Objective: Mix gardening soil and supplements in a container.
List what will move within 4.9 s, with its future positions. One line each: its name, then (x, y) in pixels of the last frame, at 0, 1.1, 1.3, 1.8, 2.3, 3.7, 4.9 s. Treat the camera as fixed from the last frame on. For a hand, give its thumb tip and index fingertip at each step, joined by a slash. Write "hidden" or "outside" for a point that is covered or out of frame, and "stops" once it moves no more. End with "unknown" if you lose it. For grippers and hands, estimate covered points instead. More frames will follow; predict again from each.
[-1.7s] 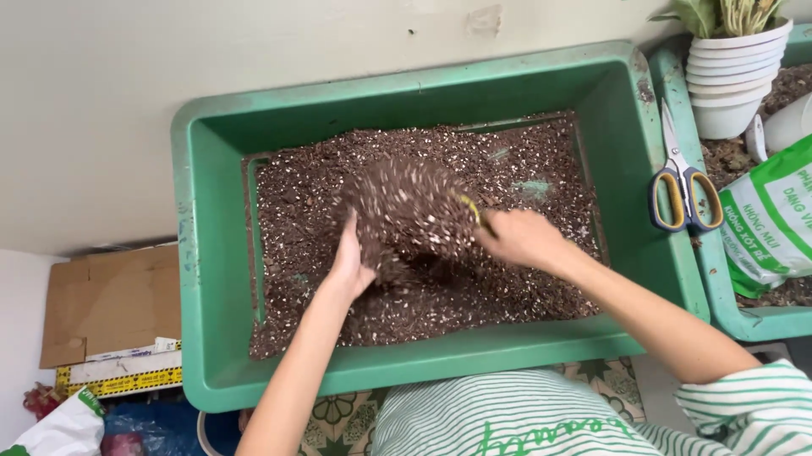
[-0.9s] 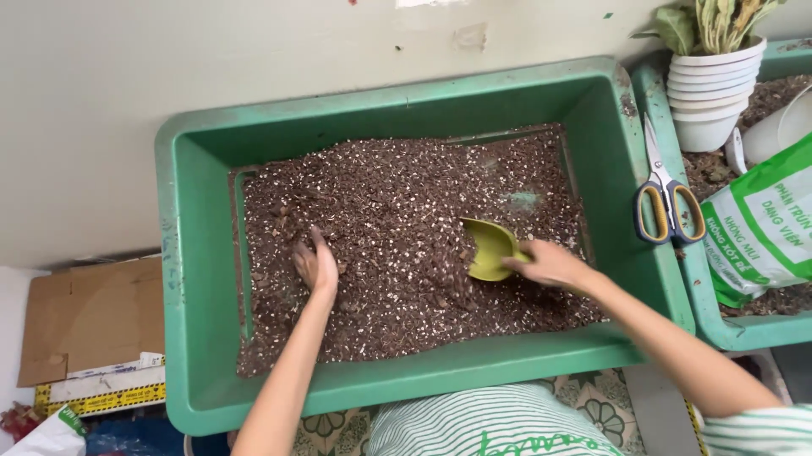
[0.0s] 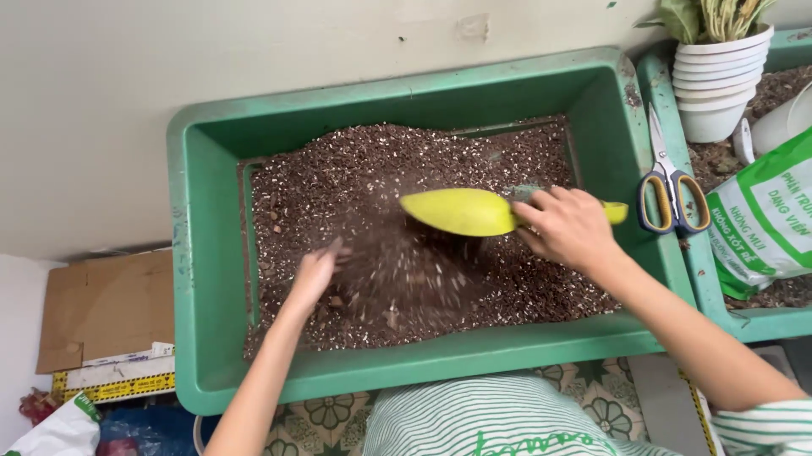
lime green plastic scoop: (488, 213) (419, 210) (439, 192) (505, 268) (399, 221) (413, 212) (503, 165)
left hand: (337, 240)/(344, 248) (336, 227)/(379, 222) (319, 243)/(351, 247) (275, 237)/(264, 247) (264, 239)/(269, 253) (285, 207)/(269, 221) (265, 167)/(249, 189)
right hand: (519, 231)/(522, 209) (434, 238)/(453, 228) (468, 225)/(485, 206) (518, 275)/(529, 264) (393, 239)/(413, 238) (406, 224)/(413, 228) (517, 171)/(528, 157)

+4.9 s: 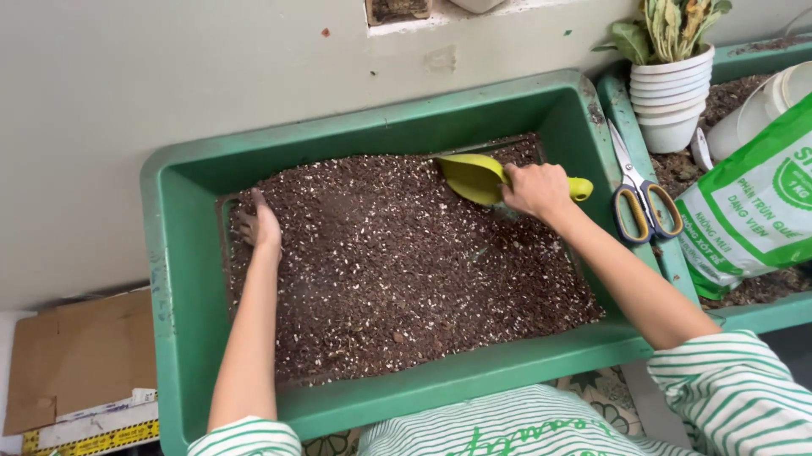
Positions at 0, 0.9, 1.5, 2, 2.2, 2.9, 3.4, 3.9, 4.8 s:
lime green plastic scoop: (488, 181) (446, 189) (490, 187) (460, 229) (417, 230) (511, 223) (480, 308) (459, 272) (514, 203)
left hand: (254, 189)/(237, 210) (305, 182)/(310, 188) (263, 234)/(266, 237) (291, 238)/(281, 249) (302, 224)/(303, 242) (291, 271)/(281, 267) (328, 289)/(293, 303) (336, 267)/(347, 273) (361, 195)/(341, 185)
right hand: (501, 186)/(511, 173) (423, 203)/(411, 181) (513, 205)/(515, 185) (456, 243)/(469, 241) (419, 246)/(425, 237) (533, 242)/(539, 229) (478, 315)/(489, 310) (452, 283)/(462, 283) (517, 216)/(537, 211)

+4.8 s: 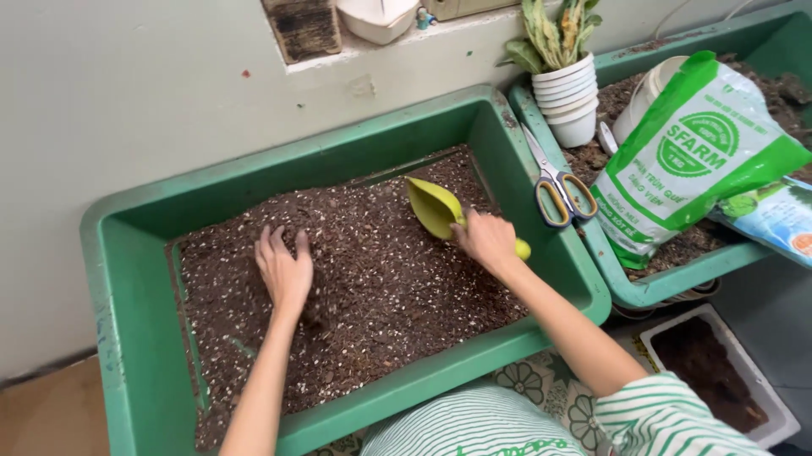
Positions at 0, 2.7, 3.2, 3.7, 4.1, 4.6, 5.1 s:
lime green plastic scoop: (447, 215) hidden hidden (503, 168) stops
small clear bag of pink granules: hidden outside outside (764, 73) (551, 189) (469, 223) (436, 238)
right hand: (453, 227)/(470, 219) outside outside (805, 55)/(802, 55) (569, 188)/(571, 180) (489, 211)/(482, 211) (455, 228)/(448, 225)

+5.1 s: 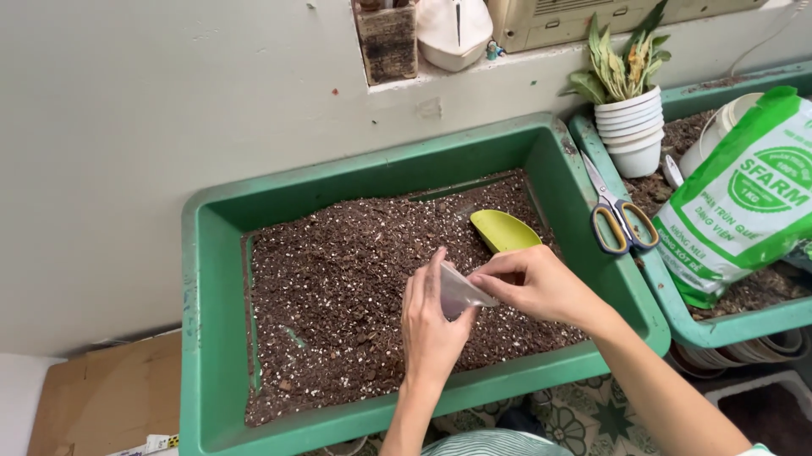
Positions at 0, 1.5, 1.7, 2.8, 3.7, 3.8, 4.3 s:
lime green plastic scoop: (510, 234) (510, 234) (510, 234) (510, 234) (514, 261) (508, 261) (479, 276)
small clear bag of pink granules: (462, 291) (451, 342) (445, 346) (463, 329) (404, 341) (394, 342) (363, 318)
left hand: (475, 309)/(438, 247) (452, 350)/(457, 342) (451, 344)/(459, 344) (484, 357)/(445, 302) (419, 350)/(398, 309) (403, 347)/(385, 308) (354, 307)/(367, 284)
right hand: (480, 284)/(474, 281) (465, 356)/(457, 346) (461, 350)/(454, 342) (471, 321)/(467, 313) (524, 294)/(541, 282) (524, 291)/(535, 277) (520, 307)/(521, 286)

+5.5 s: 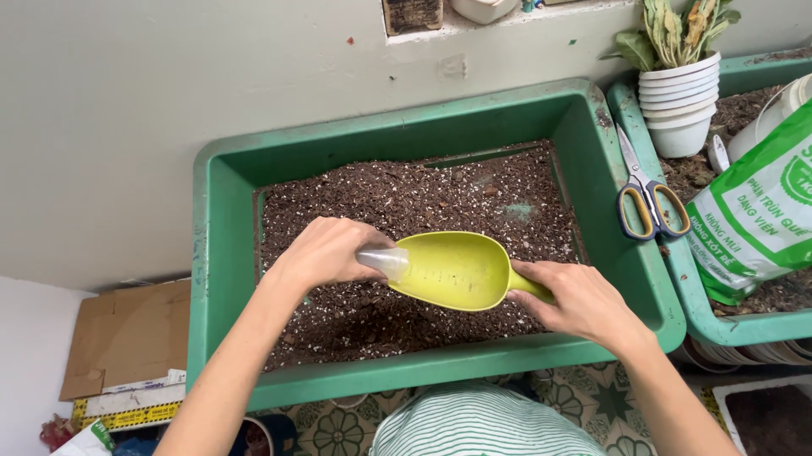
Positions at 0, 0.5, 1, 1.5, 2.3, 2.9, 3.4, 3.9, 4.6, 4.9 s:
left hand: (380, 279)/(388, 248) (375, 277)/(384, 248) (379, 277)/(384, 248) (374, 280)/(383, 251) (373, 287)/(385, 254) (371, 291)/(381, 259) (365, 284)/(380, 252) (366, 277)/(381, 245) (361, 270)/(378, 244) (360, 270)/(377, 245)

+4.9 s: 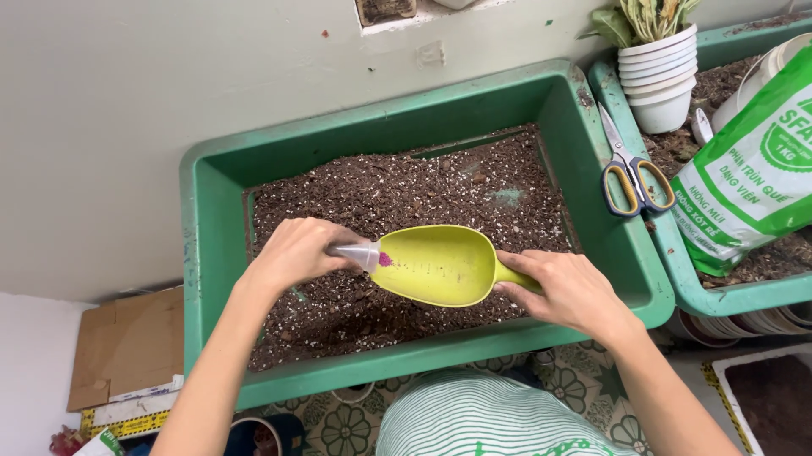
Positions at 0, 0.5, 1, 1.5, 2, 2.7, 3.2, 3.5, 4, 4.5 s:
lime green plastic scoop: (445, 267) (447, 266) (447, 267) (460, 254) (457, 255) (389, 199) (360, 183) (361, 182) (377, 190) (404, 184)
small clear bag of pink granules: (355, 255) (350, 253) (347, 252) (349, 256) (327, 270) (266, 321) stops
left hand: (348, 267)/(364, 241) (346, 269)/(361, 239) (346, 268)/(361, 238) (359, 269)/(359, 233) (330, 273)/(324, 243) (278, 316)/(242, 304) stops
right hand: (500, 290)/(499, 255) (500, 290)/(498, 255) (500, 290)/(499, 255) (515, 282)/(516, 247) (515, 284)/(516, 248) (431, 215)/(432, 187) (396, 198)/(399, 170) (397, 195)/(399, 165) (412, 201)/(414, 171) (444, 198)/(446, 167)

